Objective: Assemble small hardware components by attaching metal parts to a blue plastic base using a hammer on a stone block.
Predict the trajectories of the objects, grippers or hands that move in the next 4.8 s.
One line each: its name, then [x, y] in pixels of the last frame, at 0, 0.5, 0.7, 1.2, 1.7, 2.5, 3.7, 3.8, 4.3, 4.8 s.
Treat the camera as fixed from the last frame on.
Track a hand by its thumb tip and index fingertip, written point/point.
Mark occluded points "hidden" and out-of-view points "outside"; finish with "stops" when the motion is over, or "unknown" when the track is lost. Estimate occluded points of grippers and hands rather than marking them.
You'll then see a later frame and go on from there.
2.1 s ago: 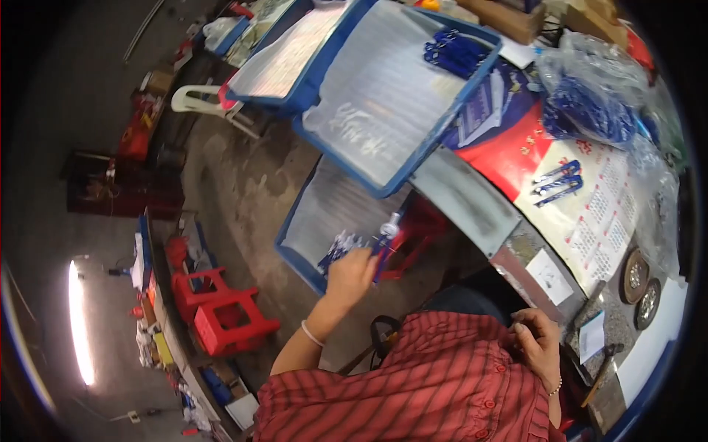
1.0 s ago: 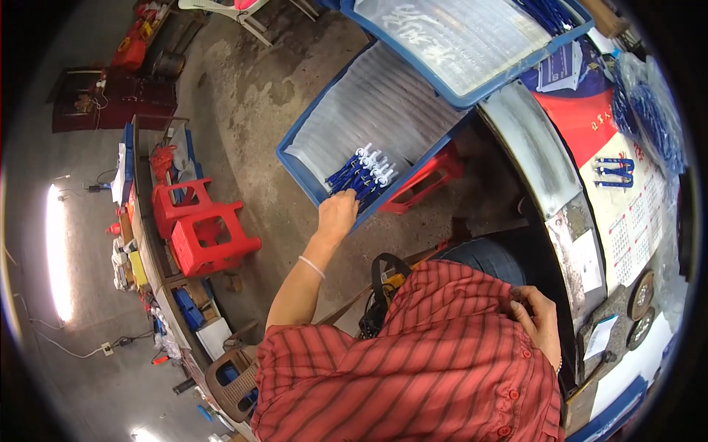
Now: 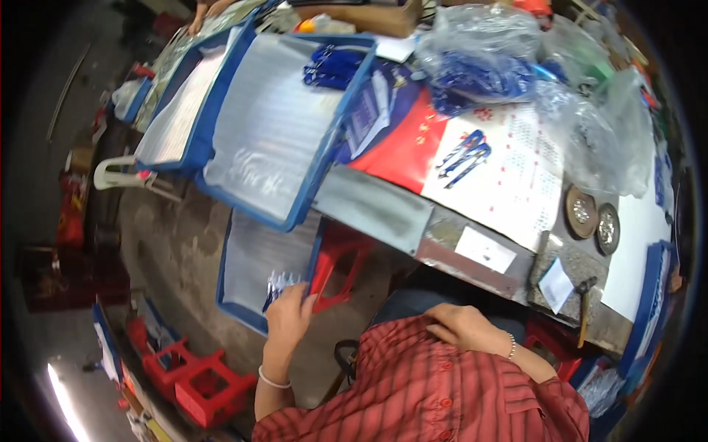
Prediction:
blue plastic compass body: [463, 150] [463, 150] [461, 151] [514, 242] [524, 291] [530, 291] [533, 273] [533, 271] [538, 302] [540, 303]
left hand: [313, 298]/[307, 289] [467, 154]/[454, 127] [466, 155]/[458, 144] [497, 241]/[496, 237] [511, 300]/[513, 290] [519, 293]/[522, 285] [513, 274]/[513, 270] [514, 273]/[514, 269] [525, 307]/[527, 300] [527, 308]/[532, 300]
right hand: [432, 330]/[428, 316] [472, 329]/[473, 315] [477, 328]/[476, 315] [500, 298]/[501, 285] [509, 313]/[507, 308] [508, 321]/[506, 313] [472, 408]/[455, 397] [510, 342]/[510, 333] [520, 318]/[521, 318] [522, 319]/[524, 318]

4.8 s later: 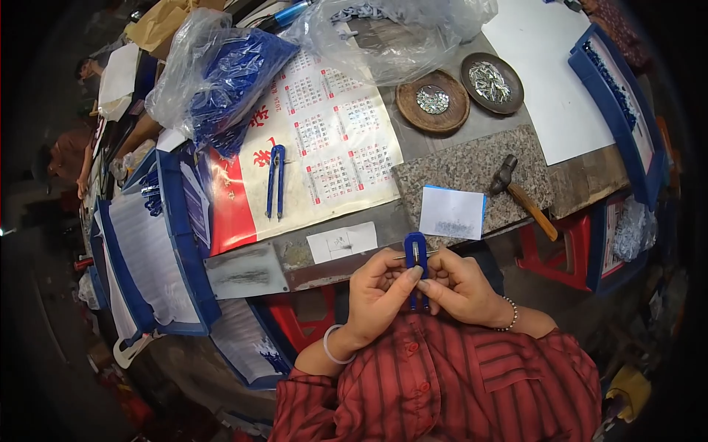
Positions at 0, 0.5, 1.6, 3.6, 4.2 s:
blue plastic compass body: [416, 269] [421, 263] [437, 269] [446, 274] [445, 273]
left hand: [414, 274]/[417, 262] [419, 266]/[421, 256] [437, 270]/[436, 266] [449, 271]/[451, 267] [449, 268]/[450, 269]
right hand: [424, 284]/[430, 279] [427, 279]/[429, 274] [473, 246]/[464, 236] [450, 288]/[461, 284] [449, 286]/[459, 286]

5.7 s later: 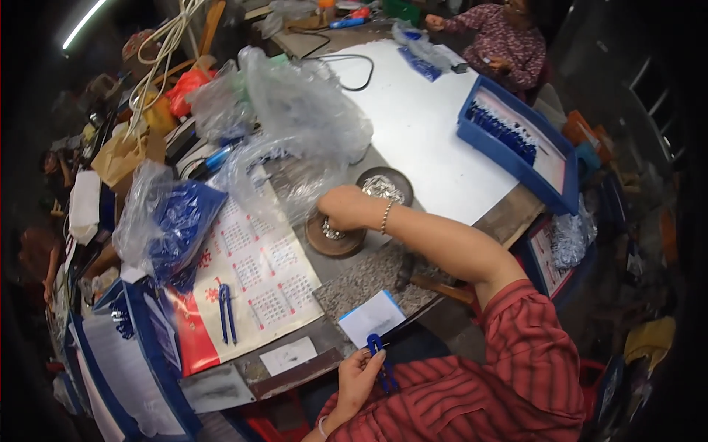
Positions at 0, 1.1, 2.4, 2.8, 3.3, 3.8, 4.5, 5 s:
hammer with wooden handle: [431, 284] [431, 284] [431, 284] [431, 284] [431, 284] [431, 284] [425, 279] [414, 332]
right hand: [337, 217]/[337, 212] [391, 314]/[391, 317] [384, 340]/[381, 334] [385, 338]/[381, 331] [384, 338]/[381, 331] [386, 339]/[381, 331] [445, 294]/[433, 273] [431, 342]/[417, 320]

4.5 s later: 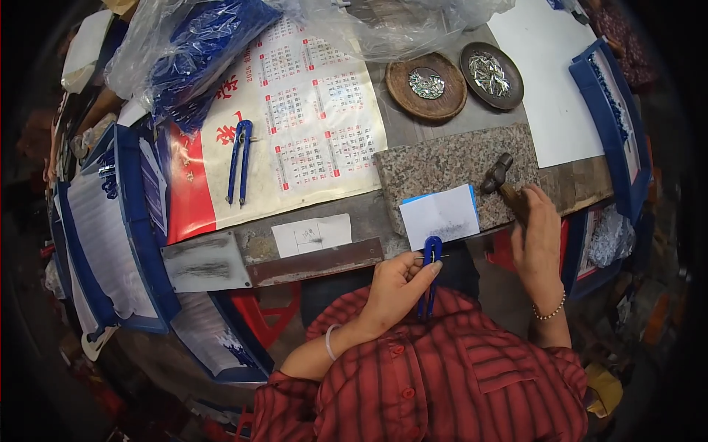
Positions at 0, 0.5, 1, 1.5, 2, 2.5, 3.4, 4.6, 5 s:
blue plastic compass body: [429, 273] [430, 272] [429, 271] [426, 274] [430, 272] [428, 274] [415, 264] [416, 279] [417, 276]
hammer with wooden handle: [510, 194] [484, 254] [480, 262] [525, 315] [490, 288] [501, 199] [513, 205] stops
left hand: [434, 267]/[432, 271] [434, 266]/[430, 271] [434, 265]/[431, 270] [434, 266]/[430, 272] [434, 266]/[428, 274] [434, 268]/[431, 273] [422, 263]/[425, 258] [430, 263]/[422, 256] [435, 248]/[428, 254]
right hand: [522, 224]/[525, 193] [493, 275]/[497, 241] [486, 283]/[490, 250] [497, 305]/[491, 274] [480, 289]/[477, 257] [517, 225]/[518, 196] [442, 263]/[437, 240] [416, 312]/[427, 308] [417, 310]/[422, 303]

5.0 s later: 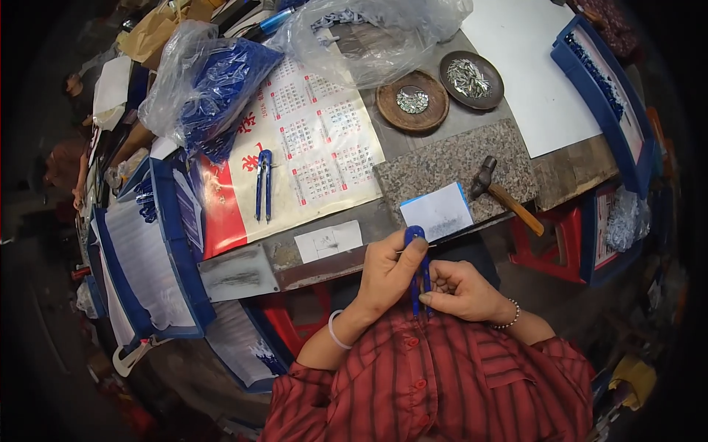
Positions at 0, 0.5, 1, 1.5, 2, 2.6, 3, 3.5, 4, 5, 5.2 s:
blue plastic compass body: [419, 269] [421, 262] [418, 265] [419, 265] [418, 264] [418, 259] [417, 254] [421, 245] [407, 235] [377, 242] [389, 242]
white plastic compass cap: hidden hidden hidden hidden hidden hidden hidden hidden hidden [358, 50] [416, 121]
left hand: [430, 242]/[427, 248] [432, 238]/[427, 243] [423, 235]/[418, 243] [427, 232]/[420, 244] [412, 228]/[417, 254] [420, 237]/[423, 243] [422, 244]/[423, 231] [430, 250]/[434, 237] [414, 239]/[422, 231] [383, 242]/[388, 217] [394, 243]/[401, 217]
right hand: [423, 300]/[428, 294] [425, 293]/[426, 288] [421, 293]/[434, 291] [422, 296]/[437, 292] [423, 294]/[432, 290] [424, 288]/[437, 282] [422, 284]/[436, 278] [426, 276]/[426, 268] [423, 267]/[428, 259] [372, 48]/[370, 44] [428, 117]/[424, 113]

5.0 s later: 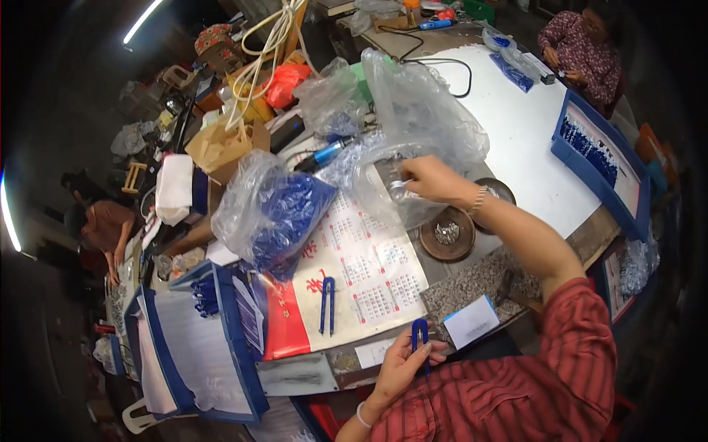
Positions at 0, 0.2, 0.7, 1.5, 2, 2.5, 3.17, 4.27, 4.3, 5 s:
blue plastic compass body: [421, 345] [432, 344] [455, 362] [452, 364] [453, 362] [451, 361] [452, 361] [445, 356] [445, 355] hidden
white plastic compass cap: [399, 187] [450, 254] [471, 321] [460, 333] [460, 331] [457, 330] [458, 331] [451, 324] [450, 325] hidden
left hand: [427, 345]/[429, 325] [436, 344]/[440, 324] [462, 360]/[467, 338] [461, 357]/[467, 341] [460, 355]/[463, 333] [461, 355]/[463, 333] [462, 355]/[466, 336] [455, 350]/[460, 330] [454, 351]/[459, 330] unknown
right hand: [411, 186]/[408, 181] [458, 250]/[455, 246] [475, 311]/[473, 309] [458, 322]/[454, 327] [460, 315]/[455, 324] [458, 317]/[452, 323] [459, 317]/[454, 326] [490, 260]/[486, 258] [497, 240]/[493, 239] [496, 195]/[499, 190]

